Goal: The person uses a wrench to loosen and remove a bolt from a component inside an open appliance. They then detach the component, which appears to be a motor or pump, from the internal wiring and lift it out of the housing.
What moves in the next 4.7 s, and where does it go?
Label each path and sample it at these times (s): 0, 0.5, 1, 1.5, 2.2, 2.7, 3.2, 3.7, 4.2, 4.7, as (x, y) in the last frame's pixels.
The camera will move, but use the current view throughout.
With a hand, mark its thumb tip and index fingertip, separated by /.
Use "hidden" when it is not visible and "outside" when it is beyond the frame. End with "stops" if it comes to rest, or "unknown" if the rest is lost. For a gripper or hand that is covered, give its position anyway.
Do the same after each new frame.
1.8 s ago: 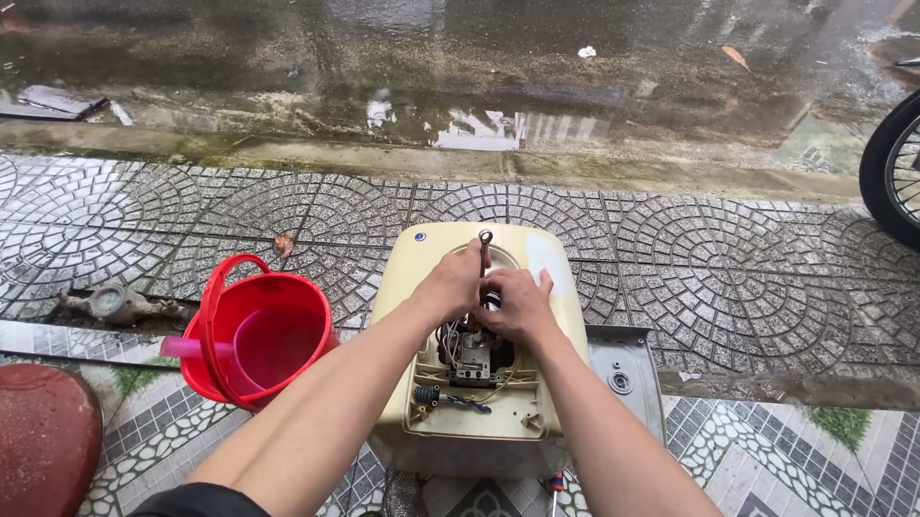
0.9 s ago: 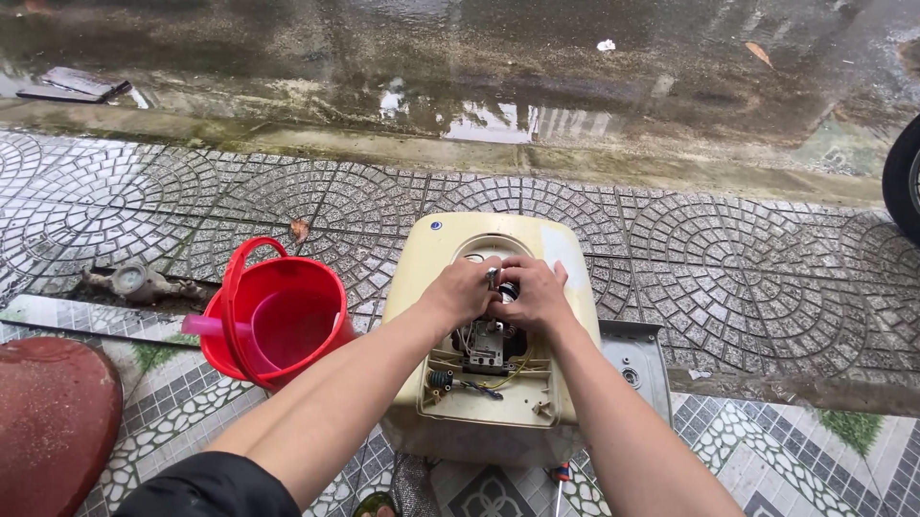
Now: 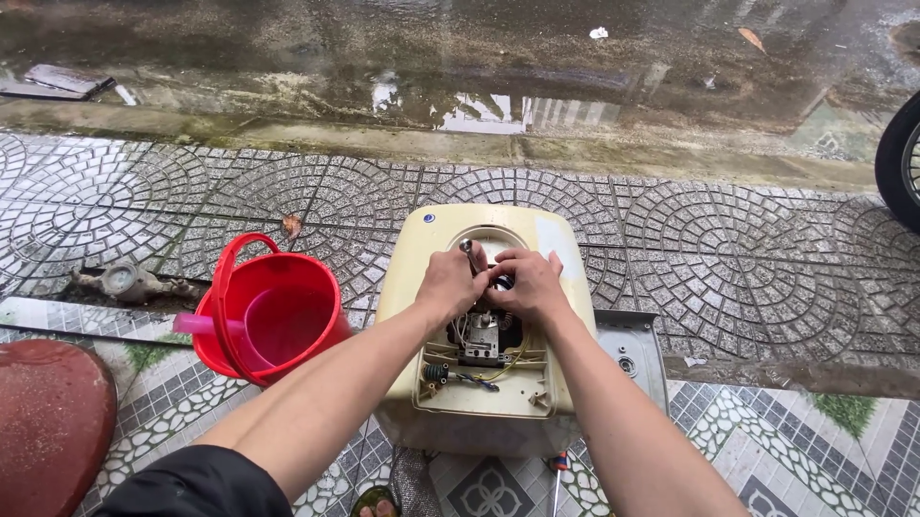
metal wrench: (471, 261) (490, 269) (464, 245) (473, 260) (471, 261) (472, 260) (481, 263) (495, 275) (491, 284) (502, 274)
left hand: (491, 270)/(480, 269) (485, 276)/(487, 273) (478, 256)/(478, 254) (479, 271)/(485, 274) (478, 274)/(481, 273) (476, 274)/(480, 274) (481, 276)/(485, 279) (487, 284)/(489, 279) (494, 282)/(493, 283) (496, 291)/(489, 278)
right hand: (484, 291)/(486, 278) (480, 288)/(486, 283) (482, 290)/(482, 283) (484, 287)/(483, 285) (483, 289)/(485, 286) (483, 290)/(484, 286) (480, 292)/(485, 287) (480, 298)/(491, 292) (531, 263)/(520, 243) (676, 298)/(655, 286)

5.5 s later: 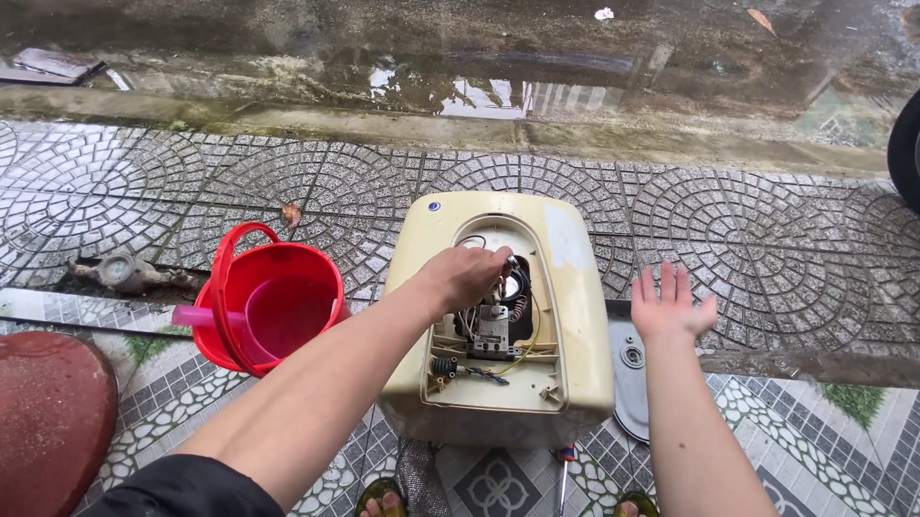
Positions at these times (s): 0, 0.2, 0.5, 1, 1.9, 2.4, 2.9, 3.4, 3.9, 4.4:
metal wrench: (505, 273) (504, 269) (489, 258) (478, 244) (490, 247) (486, 242) (484, 257) (485, 261) (487, 255) (481, 250)
grey metal cover plate: (630, 368) (630, 368) (630, 368) (630, 368) (630, 368) (630, 368) (640, 347) (644, 356) stops
left hand: (493, 278)/(493, 269) (494, 277)/(495, 269) (489, 266)/(483, 265) (478, 255)/(470, 261) (489, 270)/(480, 262) (489, 267)/(477, 263) (484, 272)/(476, 262) (482, 271)/(474, 264) (481, 274)/(476, 264) (471, 265)/(472, 258)
right hand: (720, 291)/(684, 269) (577, 216)/(588, 190) (498, 287)/(489, 275) (491, 287)/(481, 276) (598, 245)/(595, 236) (633, 430)/(644, 442) (626, 386)/(637, 395) (614, 364)/(612, 371) (506, 289)/(510, 258) (488, 286)/(490, 276)

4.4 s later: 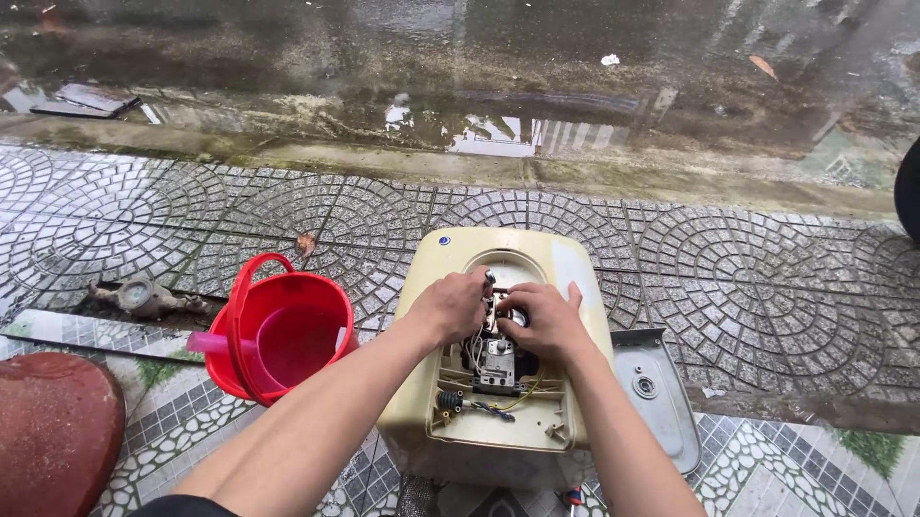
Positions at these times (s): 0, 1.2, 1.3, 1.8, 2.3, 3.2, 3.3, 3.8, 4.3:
metal wrench: (489, 286) (495, 278) (495, 275) (496, 278) (516, 283) (503, 289) (505, 293) (490, 272) (493, 274)
left hand: (479, 301)/(481, 293) (486, 295)/(487, 288) (494, 295)/(491, 287) (502, 301)/(501, 298) (515, 302)/(505, 290) (500, 309)/(494, 295) (498, 309)/(494, 295) (496, 294)/(495, 288) (506, 301)/(509, 294)
right hand: (496, 322)/(498, 311) (499, 316)/(500, 312) (499, 317)/(501, 313) (497, 320)/(504, 304) (504, 322)/(513, 311) (504, 314)/(507, 311) (505, 312)/(507, 310) (534, 290)/(520, 281) (537, 288)/(527, 280)

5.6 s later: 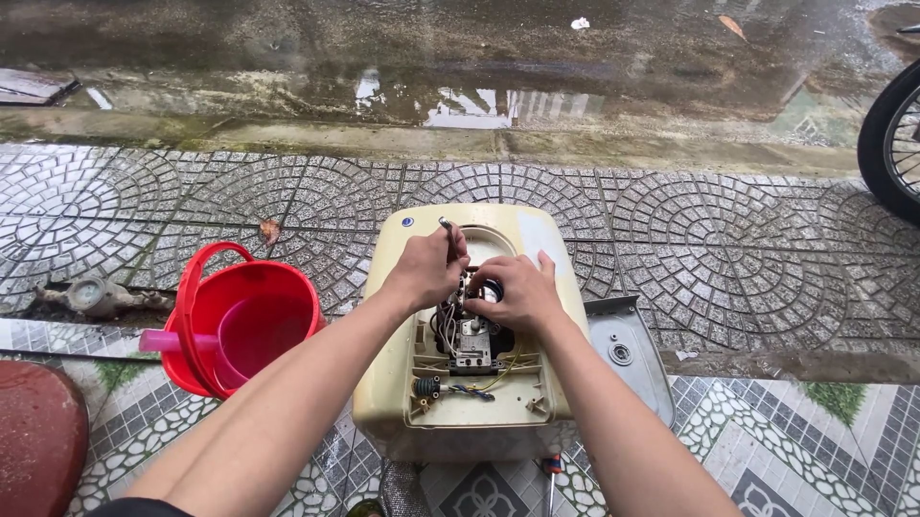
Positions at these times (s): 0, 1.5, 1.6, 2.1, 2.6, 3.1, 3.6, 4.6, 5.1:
metal wrench: (451, 243) (469, 255) (473, 256) (463, 232) (471, 244) (469, 269) (482, 258) (470, 261) (487, 271)
left hand: (466, 259)/(463, 256) (483, 279)/(477, 273) (483, 274)/(476, 268) (471, 257)/(460, 247) (481, 272)/(474, 264) (478, 288)/(475, 280) (487, 278)/(477, 264) (482, 283)/(479, 277) (486, 287)/(482, 283)
right hand: (469, 301)/(469, 284) (479, 295)/(479, 283) (474, 298)/(476, 284) (470, 293)/(472, 290) (486, 291)/(484, 271) (487, 290)/(482, 274) (479, 299)/(481, 280) (476, 298)/(480, 280) (486, 290)/(488, 280)

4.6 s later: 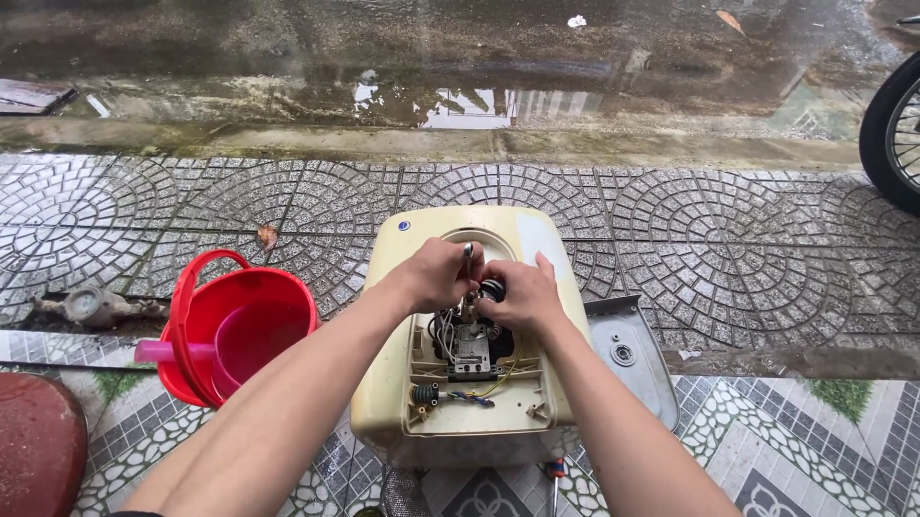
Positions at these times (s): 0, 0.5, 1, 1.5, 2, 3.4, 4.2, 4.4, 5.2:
metal wrench: (467, 264) (485, 274) (431, 227) (464, 258) (474, 265) (459, 265) (444, 272) (449, 278) (430, 246)
left hand: (480, 286)/(476, 281) (484, 290)/(480, 287) (452, 255)/(446, 247) (470, 281)/(474, 286) (472, 280)/(480, 288) (471, 276)/(478, 278) (460, 293)/(466, 289) (458, 295)/(468, 294) (456, 275)/(455, 268)
right hand: (474, 302)/(478, 284) (484, 293)/(486, 283) (465, 298)/(468, 292) (485, 277)/(482, 270) (476, 290)/(477, 285) (467, 301)/(469, 291) (473, 303)/(473, 287) (473, 305)/(473, 287) (467, 297)/(472, 294)

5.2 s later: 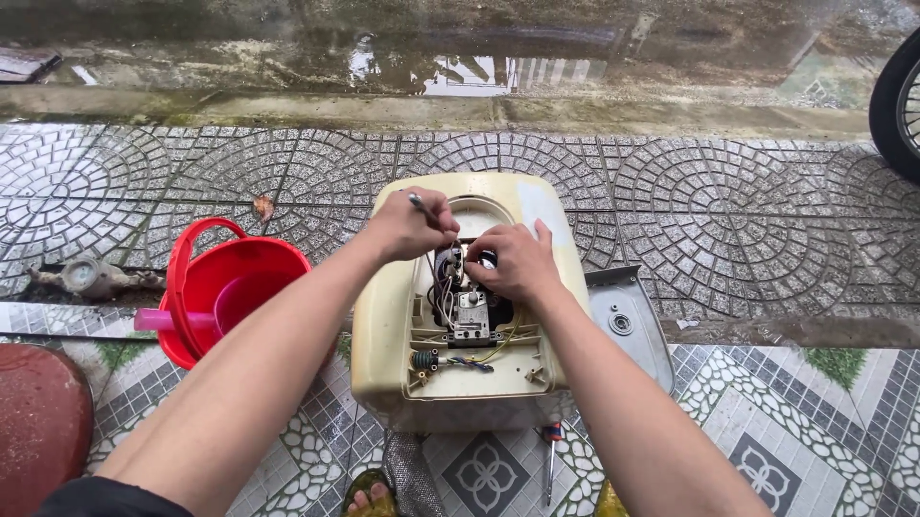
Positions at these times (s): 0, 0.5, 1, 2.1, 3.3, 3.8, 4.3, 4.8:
metal wrench: (428, 214) (451, 235) (476, 242) (429, 244) (426, 243) (431, 246) (446, 250) (465, 257)
left hand: (455, 243)/(454, 236) (464, 260)/(467, 258) (472, 254)/(482, 257) (453, 251)/(441, 242) (459, 248)/(441, 247) (458, 249)/(443, 246) (470, 260)/(459, 255) (485, 262)/(473, 259)
right hand: (466, 266)/(471, 262) (491, 248)/(478, 233) (487, 251)/(479, 239) (478, 266)/(471, 249) (473, 270)/(469, 257) stops

